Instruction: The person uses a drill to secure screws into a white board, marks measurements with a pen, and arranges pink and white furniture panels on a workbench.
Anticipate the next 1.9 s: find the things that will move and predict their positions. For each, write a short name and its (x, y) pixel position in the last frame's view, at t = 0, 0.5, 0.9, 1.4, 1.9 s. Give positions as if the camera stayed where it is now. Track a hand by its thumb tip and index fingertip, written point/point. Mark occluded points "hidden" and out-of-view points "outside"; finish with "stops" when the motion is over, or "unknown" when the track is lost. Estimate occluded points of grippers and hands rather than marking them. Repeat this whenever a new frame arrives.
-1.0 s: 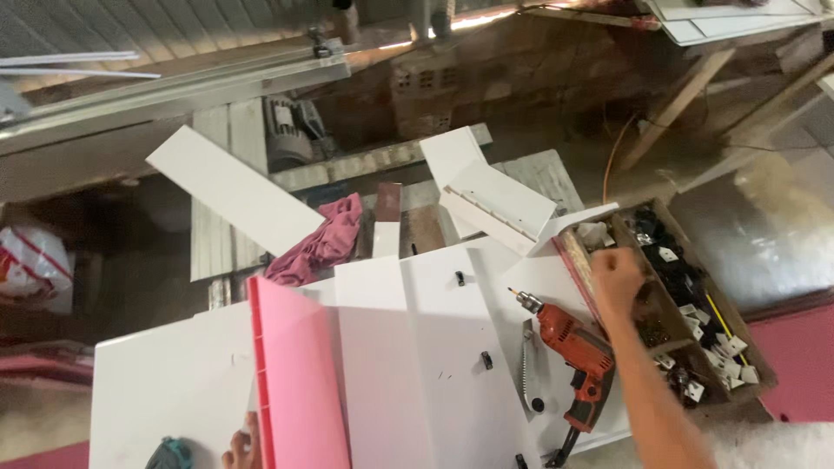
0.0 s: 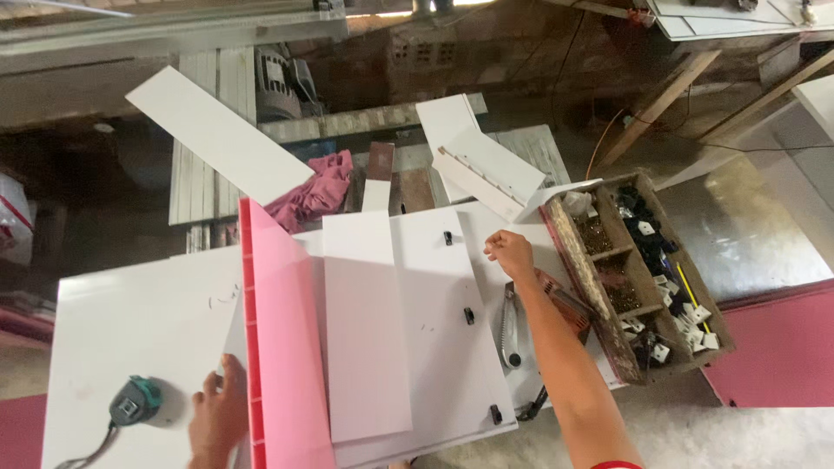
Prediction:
red and black electric drill: (568, 310) (568, 310) (568, 310) (585, 321) (563, 324)
right hand: (489, 244)/(486, 249) (493, 243)/(486, 242) (518, 247)/(517, 238) (582, 331)/(592, 347) (574, 330)/(572, 343)

